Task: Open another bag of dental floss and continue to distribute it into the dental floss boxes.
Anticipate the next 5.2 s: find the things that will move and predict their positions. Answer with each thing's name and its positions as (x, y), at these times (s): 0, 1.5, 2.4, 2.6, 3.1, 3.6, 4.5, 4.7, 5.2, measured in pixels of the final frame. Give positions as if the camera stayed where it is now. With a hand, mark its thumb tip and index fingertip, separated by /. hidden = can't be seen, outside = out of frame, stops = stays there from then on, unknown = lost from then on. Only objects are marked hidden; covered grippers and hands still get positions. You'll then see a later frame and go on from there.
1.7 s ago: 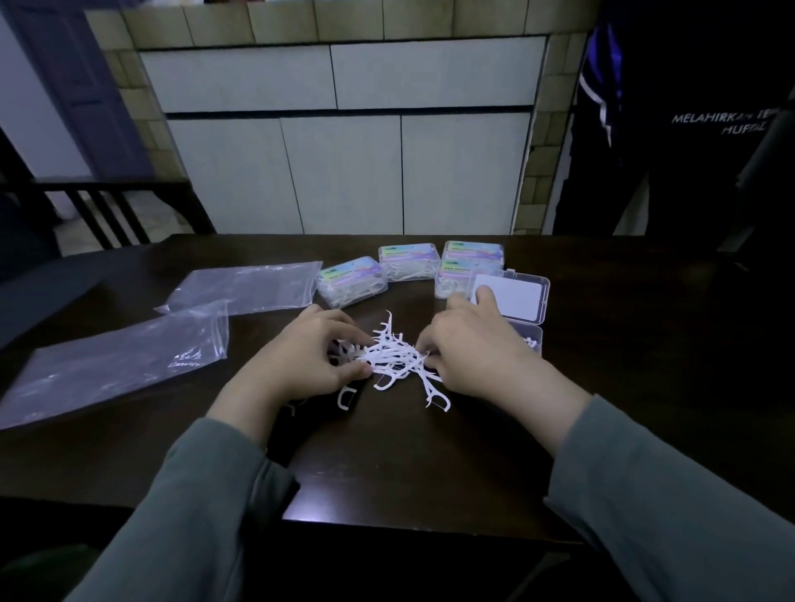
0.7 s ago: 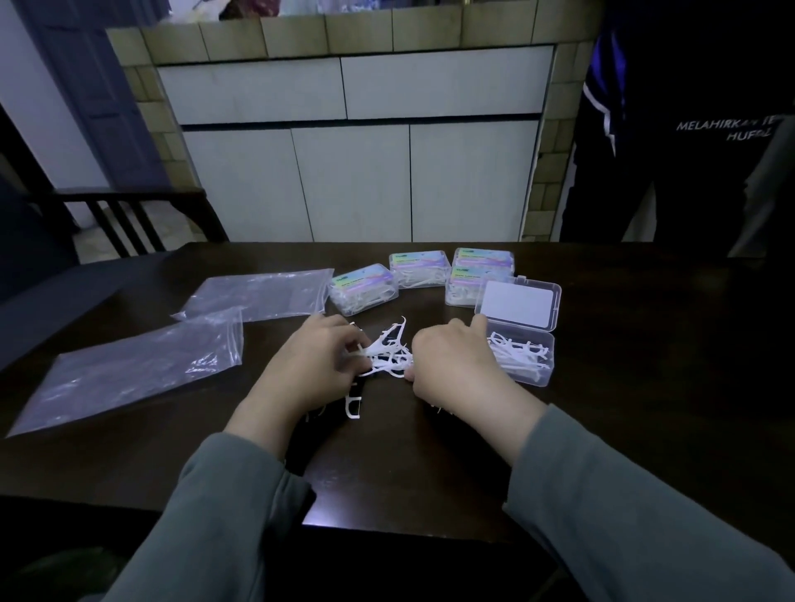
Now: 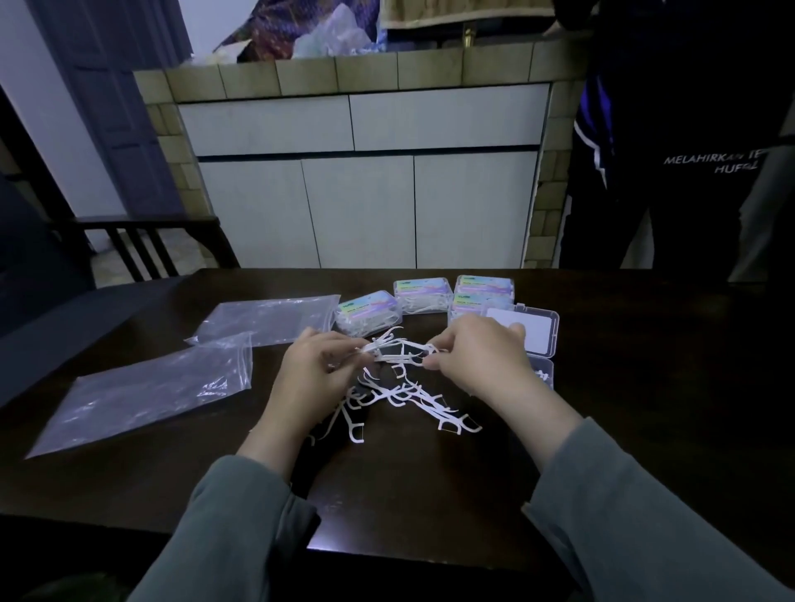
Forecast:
bunch of white floss picks: (397, 350) (515, 365) (529, 375) (526, 377) (517, 376) stops
left hand: (370, 352)/(366, 336) (505, 354)/(509, 335) (539, 364)/(540, 359) (534, 364)/(536, 362) (518, 371)/(519, 368) (489, 346)/(486, 344) (485, 334)/(493, 327) (510, 355)/(513, 354) (502, 348)/(505, 349)
right hand: (423, 347)/(427, 339) (516, 395)/(530, 344) (518, 391)/(529, 342) (518, 391)/(528, 341) (521, 389)/(533, 341) (524, 386)/(538, 338) (523, 385)/(539, 337) (523, 385)/(539, 338) (520, 388)/(541, 327)

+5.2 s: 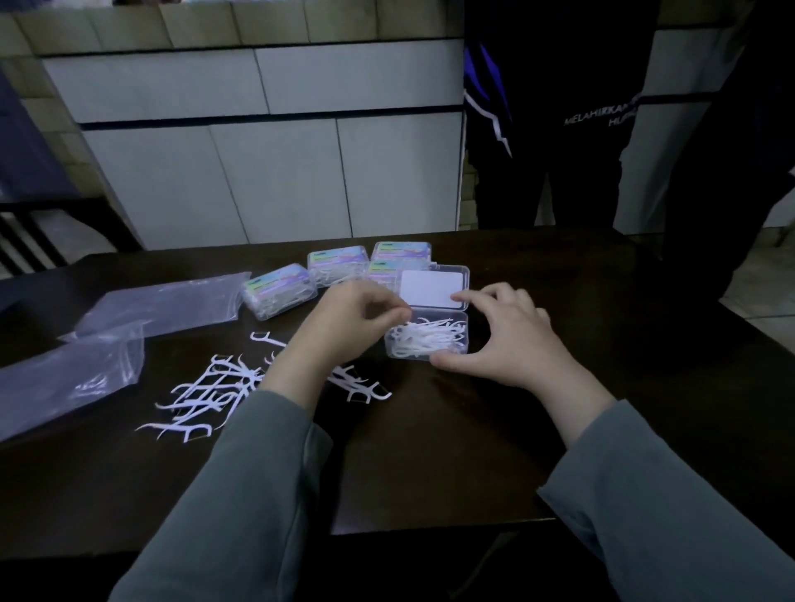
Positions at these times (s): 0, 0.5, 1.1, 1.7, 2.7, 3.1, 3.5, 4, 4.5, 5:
bunch of white floss picks: (214, 392) (253, 380) (263, 371) (263, 373) (273, 361) (276, 356) (285, 343) (314, 285) (423, 325) (424, 337)
left hand: (409, 312)/(413, 313) (228, 437)/(230, 351) (246, 386)/(246, 356) (239, 398)/(242, 356) (247, 371)/(239, 363) (250, 369)/(243, 359) (234, 350)/(234, 349) (253, 295)/(251, 287) (382, 241)/(379, 232) (406, 283)/(404, 273)
right hand: (428, 350)/(450, 288) (335, 372)/(343, 351) (288, 373)/(290, 337) (253, 392)/(297, 346) (315, 345)/(316, 337) (316, 340)/(310, 334) (342, 359)/(337, 353) (348, 294)/(345, 293) (432, 298)/(426, 287) (424, 317)/(441, 281)

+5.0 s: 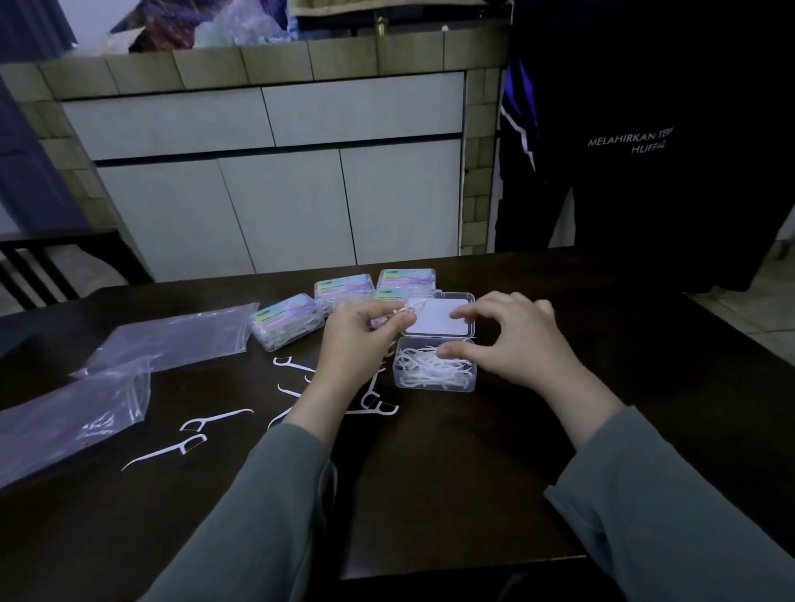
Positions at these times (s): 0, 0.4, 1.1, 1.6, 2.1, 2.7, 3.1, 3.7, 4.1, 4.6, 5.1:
small bunch of white floss picks: (370, 395) (370, 395) (370, 395) (370, 395) (370, 395) (370, 395) (370, 395) (370, 395) (370, 395) (333, 386) (311, 389)
left hand: (413, 312)/(411, 302) (441, 330)/(438, 318) (427, 358)/(428, 341) (463, 341)/(448, 343) (419, 343)/(412, 344) (426, 336)/(429, 333) (432, 331)/(432, 318) (462, 357)/(454, 345) (439, 340)/(440, 339) (224, 415)/(247, 379) (232, 399)/(250, 387)
right hand: (432, 346)/(448, 309) (442, 384)/(454, 331) (439, 380)/(453, 331) (439, 380)/(452, 328) (439, 379)/(451, 331) (437, 378)/(451, 327) (437, 379)/(450, 328) (437, 380)/(450, 327) (438, 377)/(454, 325) (346, 408)/(354, 376) (351, 371)/(320, 360)

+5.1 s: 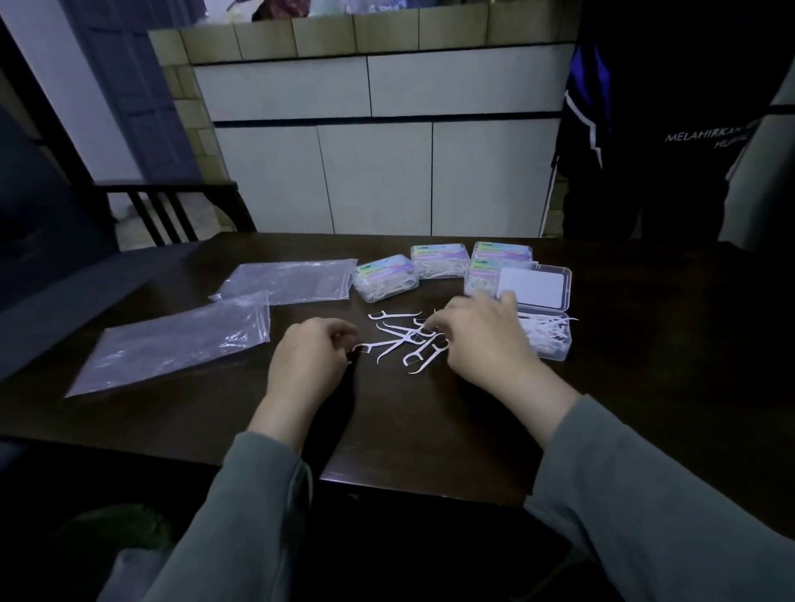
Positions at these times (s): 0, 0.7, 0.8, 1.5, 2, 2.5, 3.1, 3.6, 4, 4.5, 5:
clear hinged floss box: (537, 312) (537, 312) (537, 312) (537, 312) (537, 312) (537, 312) (537, 312) (537, 312) (543, 309) (541, 309) (555, 300)
small bunch of white floss picks: (407, 340) (404, 344) (407, 343) (403, 336) (402, 337) (404, 339) (442, 288) (527, 317) (543, 322) stops
left hand: (341, 335)/(356, 328) (367, 360)/(373, 354) (368, 377)/(383, 348) (397, 348)/(396, 302) (388, 333)/(382, 326) (382, 325)/(365, 327) (399, 286)/(394, 287) (513, 264)/(510, 269) (545, 291)/(542, 295) (538, 321)/(536, 313) (580, 323)/(588, 320)
right hand: (449, 327)/(420, 314) (411, 345)/(422, 311) (412, 374)/(427, 320) (410, 343)/(415, 317) (425, 323)/(431, 321) (451, 324)/(450, 318) (487, 291)/(471, 289) (528, 307)/(529, 307) (538, 338)/(564, 289) (537, 347)/(561, 287) (541, 347)/(553, 300)

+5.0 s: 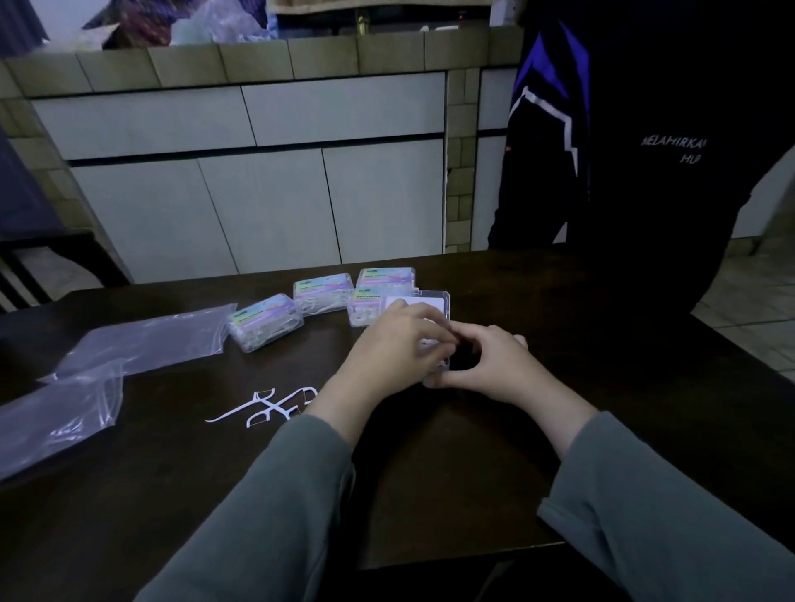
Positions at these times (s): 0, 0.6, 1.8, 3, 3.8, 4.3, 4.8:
clear hinged floss box: (425, 325) (412, 337) stops
few white floss picks: (267, 405) (267, 405) (267, 410) (343, 322) (403, 348) (416, 351) hidden
left hand: (453, 343)/(462, 338) (399, 345)/(404, 338) (261, 409)/(255, 407) (327, 334)/(326, 337) (387, 352)/(383, 330) (425, 345)/(425, 331) (401, 299)/(385, 273)
right hand: (420, 374)/(431, 322) (419, 374)/(438, 315) (313, 393)/(315, 387) (405, 320)/(417, 327) (423, 376)/(434, 318) (422, 377)/(430, 321) (422, 370)/(450, 301)

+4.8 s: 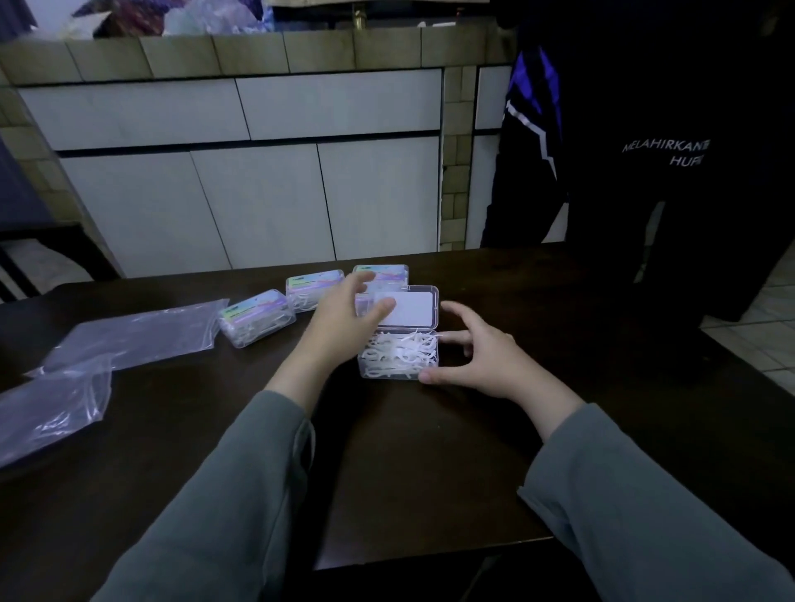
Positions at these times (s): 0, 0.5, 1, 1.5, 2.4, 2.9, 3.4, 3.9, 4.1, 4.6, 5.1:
clear hinged floss box: (400, 335) (397, 339) (395, 346) (397, 347) (314, 345) (231, 309) (252, 279) (261, 274) (260, 274) (263, 268) (263, 268)
closed floss box with pastel label: (256, 318) (256, 318) (256, 318) (256, 318) (244, 311) (172, 304) (204, 282) (212, 276) (214, 276) (206, 274) (206, 274)
left hand: (393, 296)/(377, 270) (372, 297)/(383, 295) (392, 367)/(394, 343) (396, 365)/(389, 359) (251, 319)/(255, 297) (180, 321)/(184, 297) (198, 301)/(215, 275) (217, 285)/(218, 270) (218, 286)/(221, 270) (274, 275)/(269, 257) (326, 295)/(330, 278)
right hand: (413, 367)/(442, 299) (416, 358)/(434, 310) (407, 362)/(420, 309) (407, 361)/(420, 311) (311, 358)/(304, 324) (231, 316)/(227, 297) (257, 277)/(248, 268) (260, 280)/(253, 262) (258, 280)/(253, 263) (304, 267)/(310, 259) (376, 276)/(373, 270)

